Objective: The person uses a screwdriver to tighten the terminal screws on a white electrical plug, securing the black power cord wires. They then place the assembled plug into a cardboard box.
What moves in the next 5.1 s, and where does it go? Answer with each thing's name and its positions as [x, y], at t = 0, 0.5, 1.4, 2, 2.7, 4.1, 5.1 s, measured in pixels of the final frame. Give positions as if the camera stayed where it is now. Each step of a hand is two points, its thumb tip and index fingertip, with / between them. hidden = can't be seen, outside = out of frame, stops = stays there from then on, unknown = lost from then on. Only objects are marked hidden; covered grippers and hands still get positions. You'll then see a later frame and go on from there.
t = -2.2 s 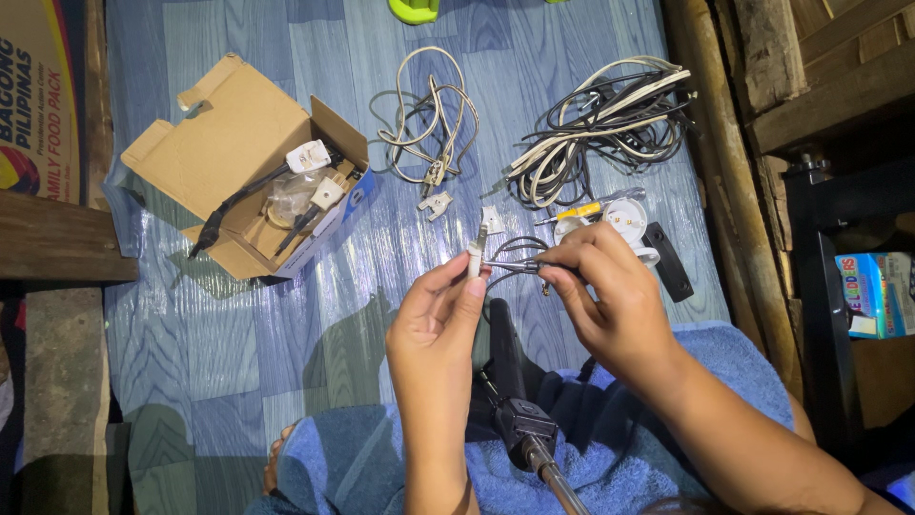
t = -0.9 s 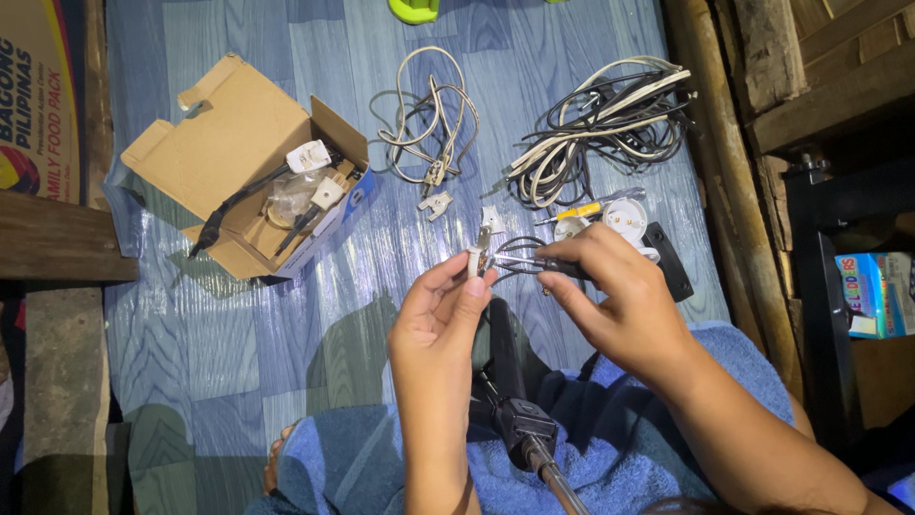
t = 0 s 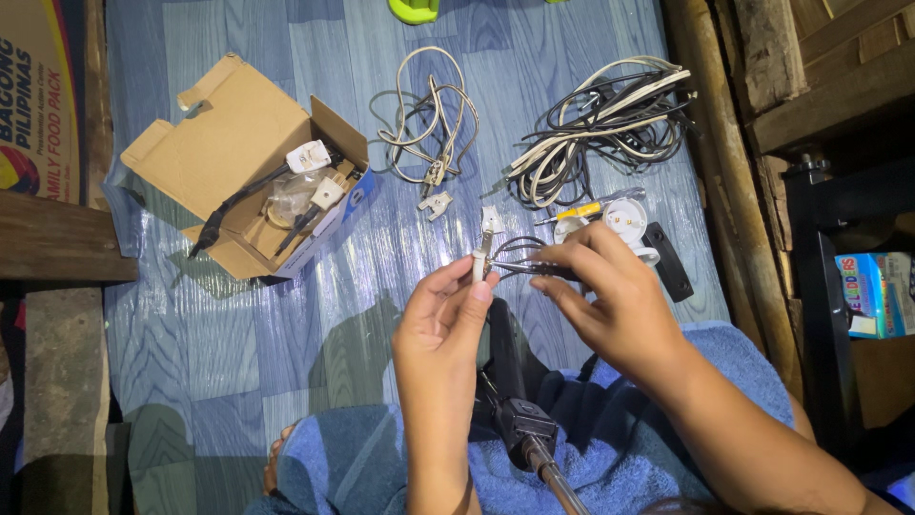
open white plug with black wire stub: [480, 265] [469, 269] [476, 277] [484, 282] [488, 283] [459, 298] [462, 307]
black-handled screwdriver: [550, 270] [552, 273] [577, 279] [568, 268] [565, 263] [547, 273] [550, 280]
left hand: [481, 288]/[475, 266] [466, 285]/[461, 251] [489, 283]/[481, 259] [495, 290]/[483, 268] [498, 297]/[485, 274] [470, 300]/[453, 282] [443, 302]/[444, 275]
right hand: [541, 283]/[541, 259] [541, 287]/[541, 260] [564, 288]/[585, 265] [563, 279]/[567, 261] [571, 275]/[585, 239] [545, 286]/[552, 247] [536, 294]/[536, 271]

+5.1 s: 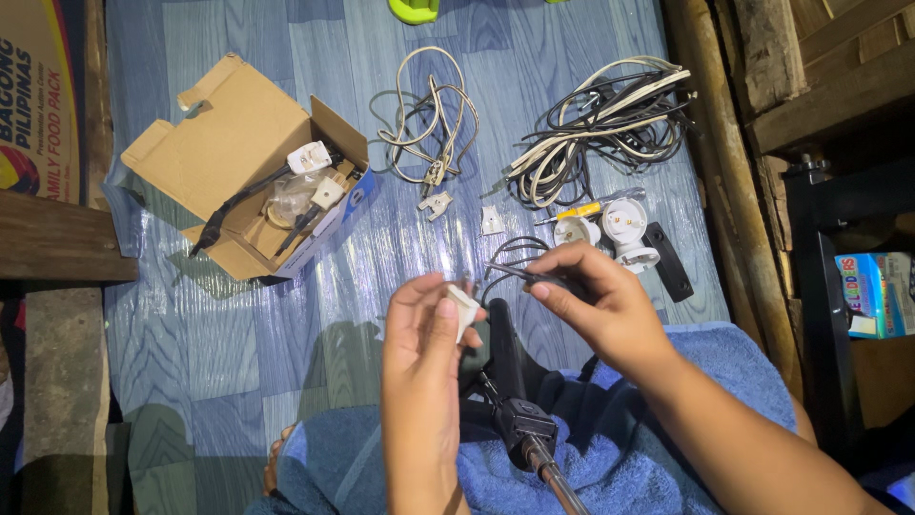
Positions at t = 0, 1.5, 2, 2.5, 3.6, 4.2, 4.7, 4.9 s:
black-handled screwdriver: [550, 280] [551, 278] [551, 284] [547, 275] [541, 278] [536, 282] [538, 287] [528, 288]
left hand: [444, 303]/[445, 275] [470, 312]/[462, 285] [464, 315]/[454, 288] [464, 310]/[454, 284] [456, 312]/[447, 288] [453, 317]/[444, 293] [450, 315]/[441, 291] [444, 313]/[444, 287]
right hand: [537, 294]/[536, 271] [535, 290]/[543, 261] [536, 295]/[543, 260] [538, 284]/[538, 252] [530, 285]/[536, 245] [527, 292]/[531, 240] [525, 298]/[522, 253] [534, 278]/[520, 255]

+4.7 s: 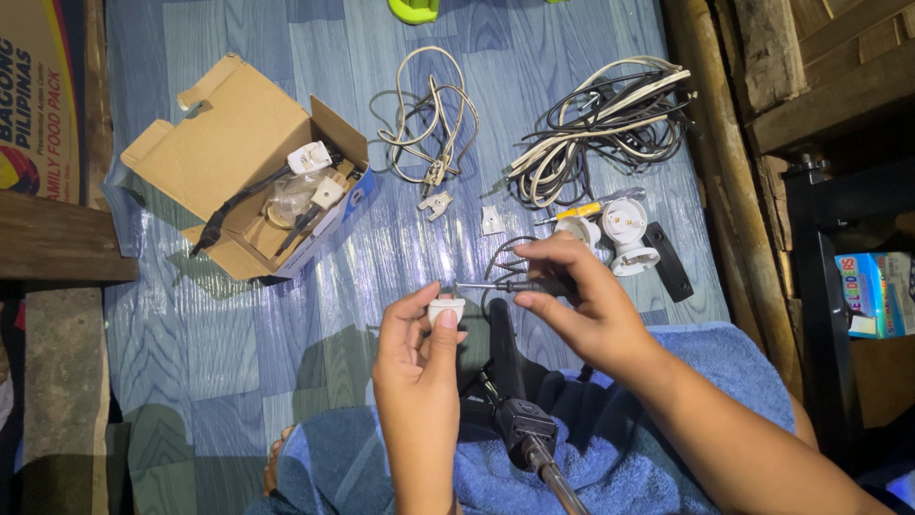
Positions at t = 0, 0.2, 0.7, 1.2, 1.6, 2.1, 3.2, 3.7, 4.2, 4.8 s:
open white plug with black wire stub: [446, 310] [451, 316] [448, 311] [452, 306] [442, 295] [448, 292] [452, 290] [468, 292] [457, 298] [458, 296]
black-handled screwdriver: [536, 286] [527, 288] [537, 308] [536, 309] [521, 301] [533, 291] [552, 274] [551, 288] [553, 306] [546, 310]
left hand: [449, 315]/[439, 291] [443, 313]/[442, 287] [420, 309]/[450, 275] [429, 304]/[455, 271] [445, 302]/[453, 264] [452, 313]/[456, 283] [452, 311]/[434, 282] [461, 315]/[445, 285] [457, 321]/[447, 298] [459, 315]/[449, 295]
right hand: [524, 297]/[520, 252] [532, 277]/[518, 255] [544, 326]/[545, 311] [546, 329]/[548, 314] [539, 321]/[525, 302] [545, 313]/[530, 284] [558, 293]/[543, 272] [554, 302]/[537, 268] [553, 322]/[533, 293] [541, 323]/[527, 294]

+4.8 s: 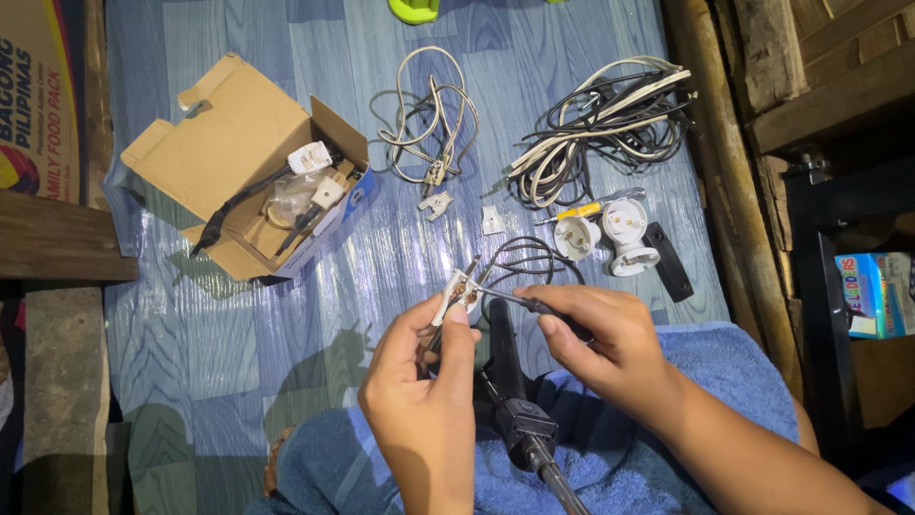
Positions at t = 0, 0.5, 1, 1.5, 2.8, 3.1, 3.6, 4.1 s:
black-handled screwdriver: [546, 310] [543, 308] [546, 322] [539, 323] [537, 323] [530, 328] [566, 297] [575, 284]
left hand: [459, 315]/[449, 295] [469, 313]/[457, 289] [455, 313]/[442, 286] [458, 315]/[445, 287] [464, 318]/[445, 287] [463, 316]/[444, 288] [437, 313]/[427, 295] [464, 313]/[425, 270]
right hand: [541, 323]/[526, 294] [543, 322]/[528, 294] [537, 333]/[527, 306] [532, 334]/[520, 309] [531, 334]/[520, 310] [521, 341]/[513, 314] [553, 313]/[567, 290] [582, 302]/[579, 276]

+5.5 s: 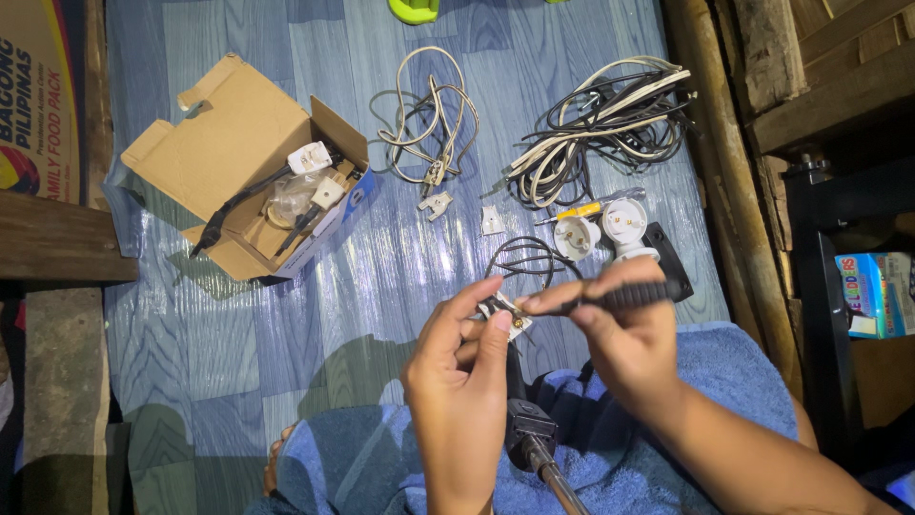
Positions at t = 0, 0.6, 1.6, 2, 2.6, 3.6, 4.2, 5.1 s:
open white plug with black wire stub: [508, 315] [506, 309] [524, 304] [520, 308] [501, 308] [505, 312] [466, 297] [504, 289]
black-handled screwdriver: [600, 300] [603, 302] [626, 307] [619, 305] [593, 309] [594, 344] [604, 247] [630, 281]
left hand: [507, 319]/[497, 283] [503, 314]/[490, 276] [518, 305]/[507, 273] [516, 309]/[514, 283] [501, 308]/[500, 281] [504, 312]/[504, 292] [454, 302]/[440, 290] [486, 302]/[490, 289]
right hand: [579, 307]/[597, 289] [585, 308]/[597, 290] [611, 309]/[623, 288] [599, 321]/[612, 299] [567, 322]/[570, 312] [552, 341]/[574, 324] [590, 255]/[588, 247] [606, 290]/[611, 272]

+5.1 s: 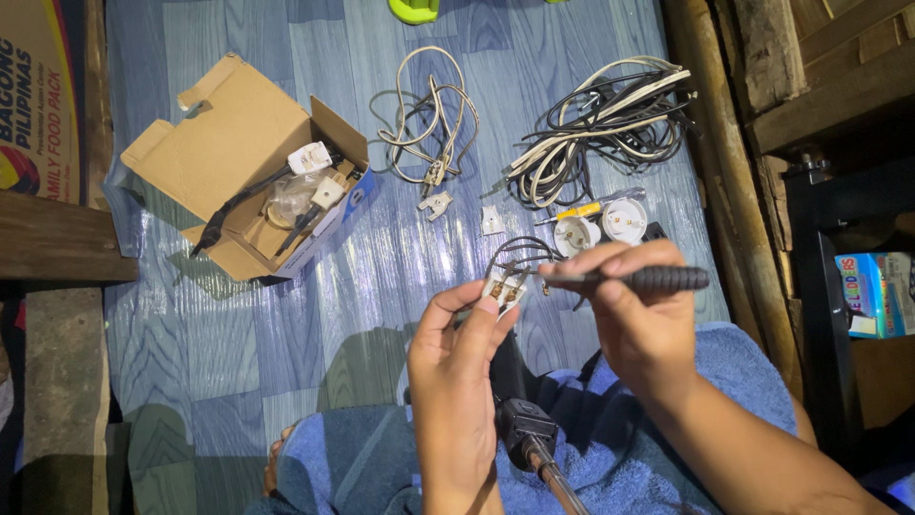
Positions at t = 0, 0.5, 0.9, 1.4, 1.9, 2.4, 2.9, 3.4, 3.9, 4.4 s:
open white plug with black wire stub: [503, 289] [501, 291] [499, 289] [504, 292] [503, 293] [496, 293] [473, 289] [420, 298] [393, 308] [400, 308]
black-handled screwdriver: [629, 280] [601, 305] [603, 282] [614, 312] [612, 300] [598, 326] [616, 222] [503, 237] [434, 228] [537, 232]
off-white plug cover: [435, 206] [435, 206] [435, 206] [435, 206] [435, 206] [435, 206] [435, 206] [435, 206] [426, 203] [499, 248]
left hand: [485, 302]/[489, 289] [485, 305]/[489, 285] [498, 308]/[499, 275] [506, 311]/[505, 278] [505, 310]/[505, 279] [499, 312]/[495, 284] [475, 307]/[474, 281] [416, 314]/[412, 285] [389, 321]/[387, 294] [389, 317]/[392, 293]
right hand: [605, 290]/[610, 272] [571, 318]/[583, 301] [586, 290]/[589, 273] [583, 312]/[594, 297] [587, 306]/[595, 289] [559, 321]/[575, 310] [591, 231]/[592, 224] [505, 249]/[497, 230] [445, 232]/[429, 205] [510, 244]/[510, 226]

